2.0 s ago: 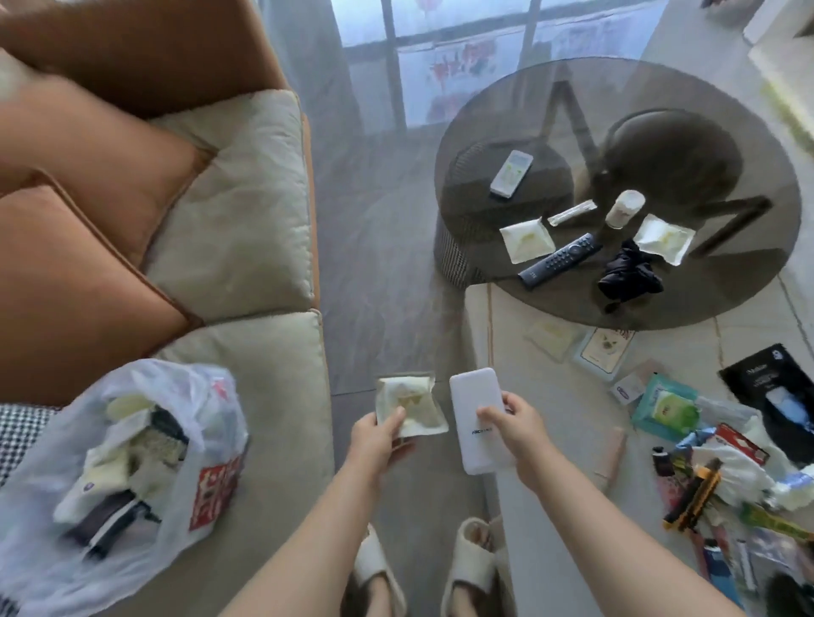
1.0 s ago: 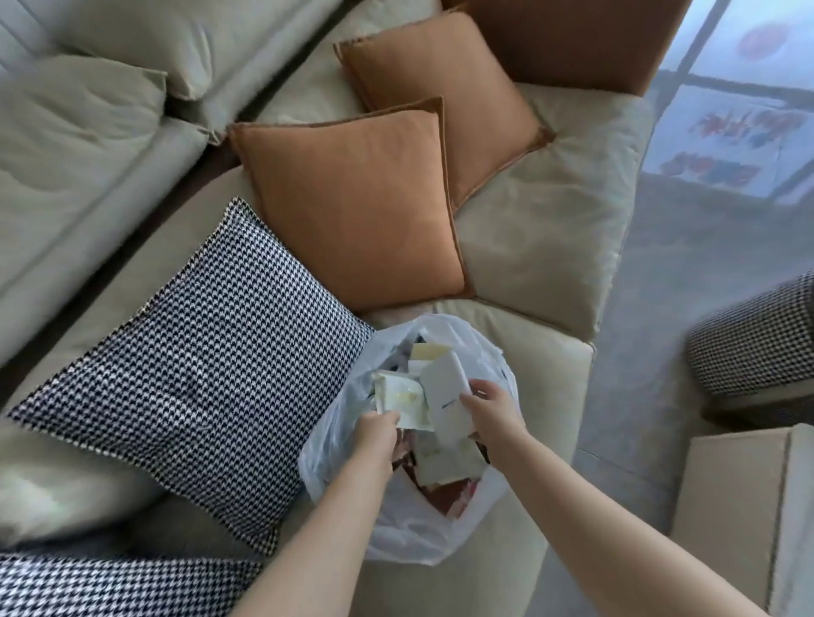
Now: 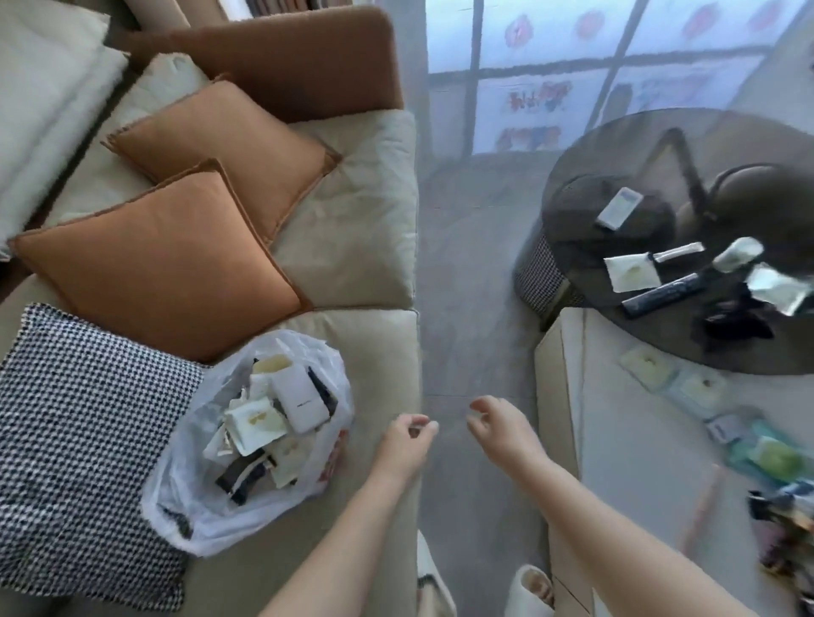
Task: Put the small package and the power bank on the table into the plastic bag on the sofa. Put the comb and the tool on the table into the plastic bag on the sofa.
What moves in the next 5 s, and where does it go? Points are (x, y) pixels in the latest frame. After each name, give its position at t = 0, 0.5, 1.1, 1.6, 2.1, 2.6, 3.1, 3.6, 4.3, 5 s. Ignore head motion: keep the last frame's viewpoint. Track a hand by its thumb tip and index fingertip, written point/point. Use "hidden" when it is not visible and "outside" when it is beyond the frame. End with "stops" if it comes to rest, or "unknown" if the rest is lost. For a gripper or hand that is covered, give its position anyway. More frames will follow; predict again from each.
pink ribbed folding comb: (701, 511) (701, 511) (701, 511) (701, 517) (705, 500) (732, 438) (723, 424) (701, 461) (592, 478) (238, 463)
black and orange utility knife: (791, 543) (791, 543) (791, 543) (791, 542) (799, 530) (773, 530) (797, 534) (812, 534) (714, 458) (292, 406)
pink tube with black cap: (759, 518) (759, 518) (759, 518) (759, 518) (759, 518) (756, 521) (765, 529) (778, 532) (674, 478) (294, 437)
small white and pink box: (728, 426) (728, 426) (728, 426) (728, 426) (728, 426) (728, 426) (728, 442) (729, 459) (614, 444) (241, 434)
left hand: (434, 424)/(428, 422) (659, 495)/(645, 494) (746, 546)/(723, 527) (718, 524)/(697, 501) (722, 507)/(710, 493) (735, 449)/(727, 447) (734, 445)/(717, 419) (732, 476)/(715, 469) (628, 469)/(630, 479) (249, 447)/(253, 454)
right hand: (470, 416)/(471, 403) (714, 520)/(707, 508) outside (777, 541)/(800, 550) (782, 536)/(799, 542) (747, 523)/(754, 532) (749, 521)/(757, 527) (760, 525)/(771, 525) (672, 482)/(668, 464) (289, 432)/(291, 440)

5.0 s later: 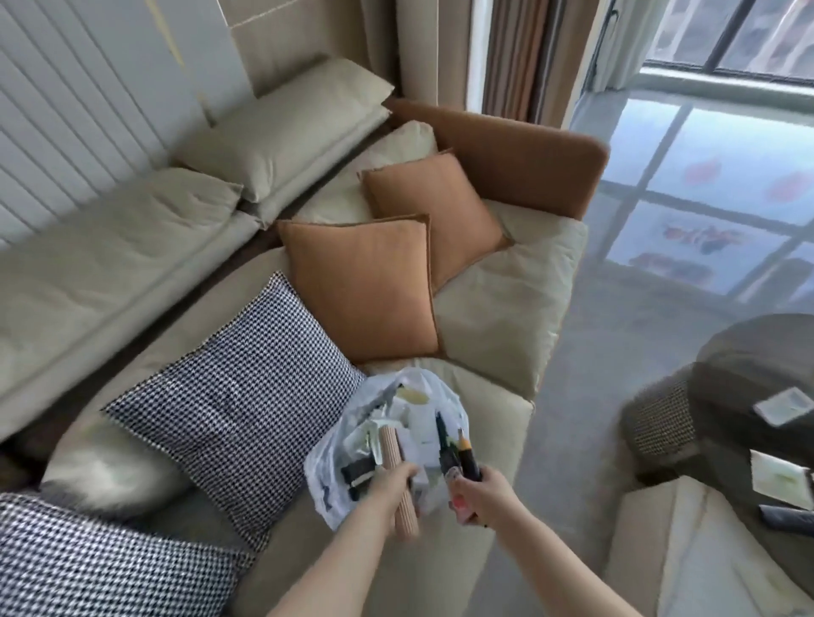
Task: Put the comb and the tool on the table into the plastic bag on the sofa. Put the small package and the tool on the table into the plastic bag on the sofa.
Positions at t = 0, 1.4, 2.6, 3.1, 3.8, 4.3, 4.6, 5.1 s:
pink ribbed folding comb: (398, 477) (427, 428) hidden hidden hidden hidden hidden hidden
black and orange utility knife: (468, 461) (459, 442) stops
small white and pink box: (410, 455) (441, 421) hidden hidden hidden hidden hidden hidden
left hand: (418, 471)/(408, 475) (463, 456)/(459, 445) outside outside outside outside outside outside
right hand: (450, 477)/(454, 485) (507, 476)/(513, 465) outside outside outside outside outside outside

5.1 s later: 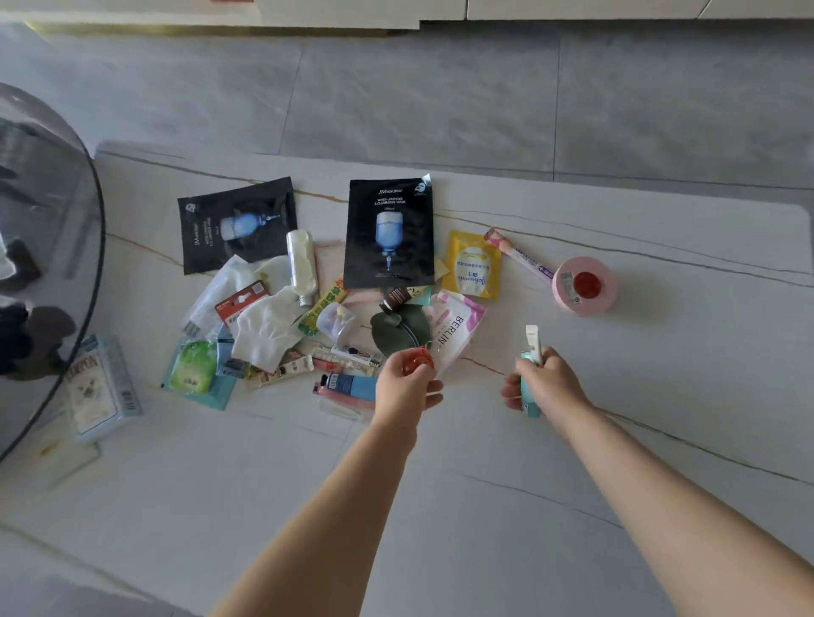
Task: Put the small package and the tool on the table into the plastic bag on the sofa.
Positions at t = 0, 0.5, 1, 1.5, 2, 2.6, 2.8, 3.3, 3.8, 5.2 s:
red keychain clip: (417, 360) (387, 339) (379, 372) outside hidden hidden hidden outside hidden hidden
slim clear-wrapped tool: (533, 346) (523, 363) (525, 364) (373, 556) hidden hidden hidden hidden hidden hidden
small teal tube: (529, 388) (519, 395) (515, 403) (390, 586) hidden hidden hidden outside hidden hidden
dark green leaf-shaped pouch: (399, 329) (409, 332) (412, 361) outside hidden hidden hidden outside hidden hidden
left hand: (430, 372)/(427, 356) (401, 335)/(378, 338) (415, 373)/(391, 362) outside unknown
right hand: (519, 363)/(521, 363) (504, 384)/(503, 375) (491, 390)/(497, 380) (354, 613)/(356, 528) unknown

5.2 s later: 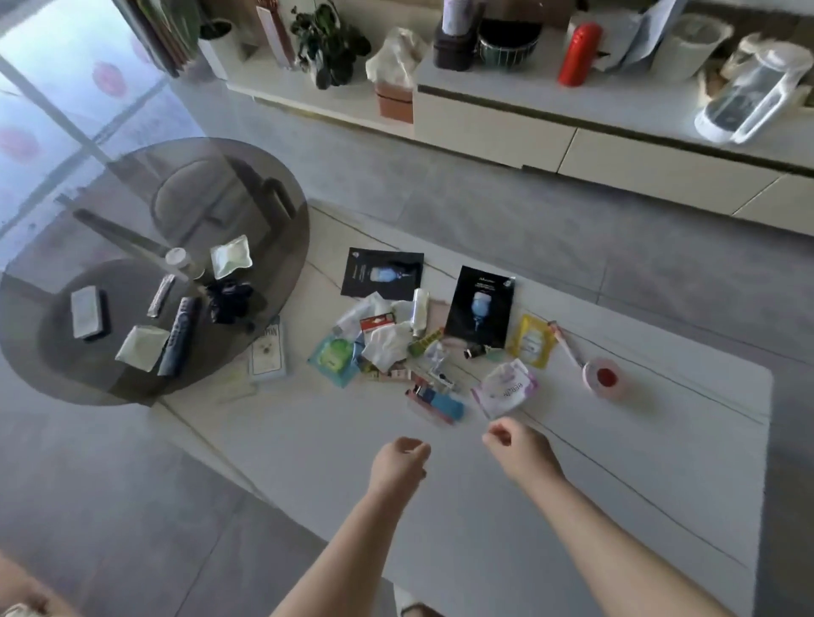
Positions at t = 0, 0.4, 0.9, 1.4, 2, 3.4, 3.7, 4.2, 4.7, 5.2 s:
blue tube with black cap: (440, 402) (440, 402) (433, 397) (461, 388) (459, 378) (433, 370) (430, 377) (448, 381) (423, 447) outside
bunch of pink stick sachets: (430, 408) (430, 408) (430, 408) (430, 408) (416, 407) (387, 377) (390, 372) (402, 392) (363, 458) outside
slim silver-wrapped tools: (435, 378) (435, 378) (435, 378) (435, 378) (435, 378) (431, 382) (424, 387) (441, 389) (407, 442) outside
left hand: (424, 451)/(429, 456) (421, 419)/(412, 417) (421, 404)/(400, 400) (415, 412)/(413, 416) (415, 406)/(416, 410) (402, 391)/(400, 394) (404, 379)/(399, 387) (410, 407)/(407, 408) (387, 450)/(390, 445) outside
right hand: (487, 437)/(486, 434) (453, 420)/(461, 407) (440, 402)/(447, 389) (463, 404)/(465, 399) (451, 390)/(457, 391) (426, 390)/(438, 386) (428, 395)/(437, 393) (441, 405)/(445, 402) (416, 460)/(415, 445) outside

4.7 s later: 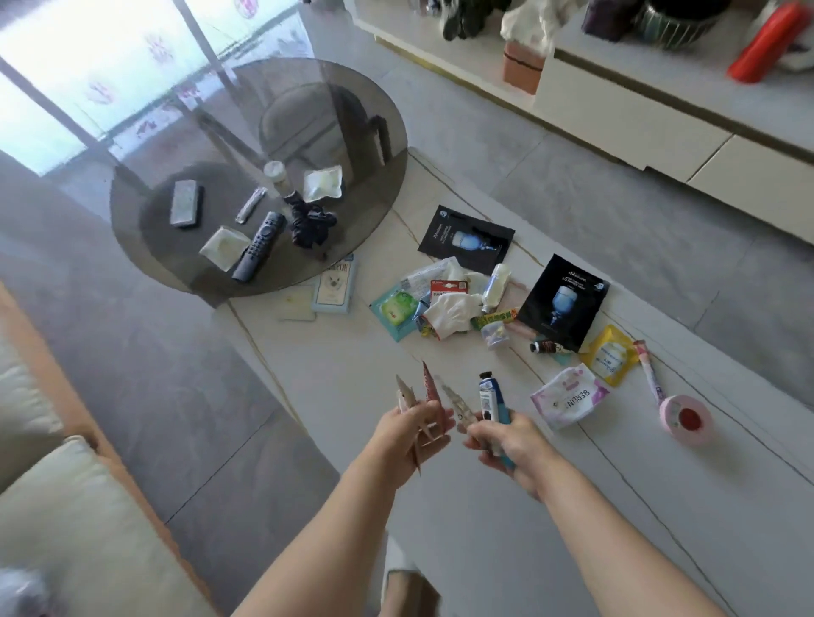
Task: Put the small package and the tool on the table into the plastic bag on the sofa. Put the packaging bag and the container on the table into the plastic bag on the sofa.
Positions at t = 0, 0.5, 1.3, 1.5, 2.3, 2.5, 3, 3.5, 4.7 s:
blue tube with black cap: (496, 413) (277, 500) outside outside outside outside stops
bunch of pink stick sachets: (420, 407) outside hidden outside outside outside outside outside hidden
slim silver-wrapped tools: (463, 410) (149, 610) outside outside hidden hidden hidden hidden hidden
white plastic bag: (22, 594) (22, 594) (22, 594) (22, 594) (22, 594) (22, 594) outside outside outside
left hand: (438, 410)/(441, 407) (153, 606)/(139, 604) outside outside outside outside outside outside outside
right hand: (467, 430)/(469, 416) outside/(192, 589) outside outside outside outside outside outside outside

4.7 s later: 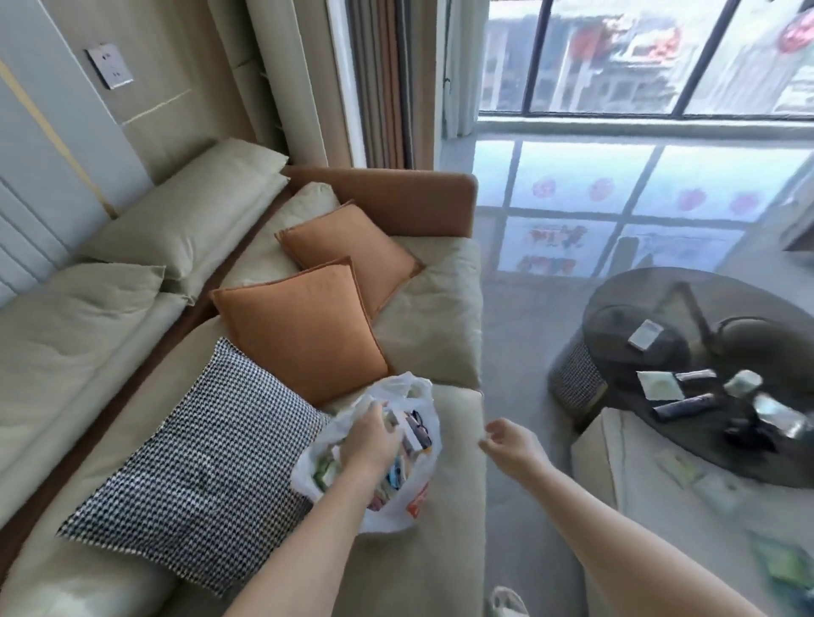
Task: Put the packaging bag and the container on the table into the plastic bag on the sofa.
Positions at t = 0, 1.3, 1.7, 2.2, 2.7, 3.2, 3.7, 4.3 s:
left hand: (396, 420)/(385, 400) outside outside outside outside outside outside outside
right hand: (479, 438)/(484, 428) outside outside outside outside outside outside outside

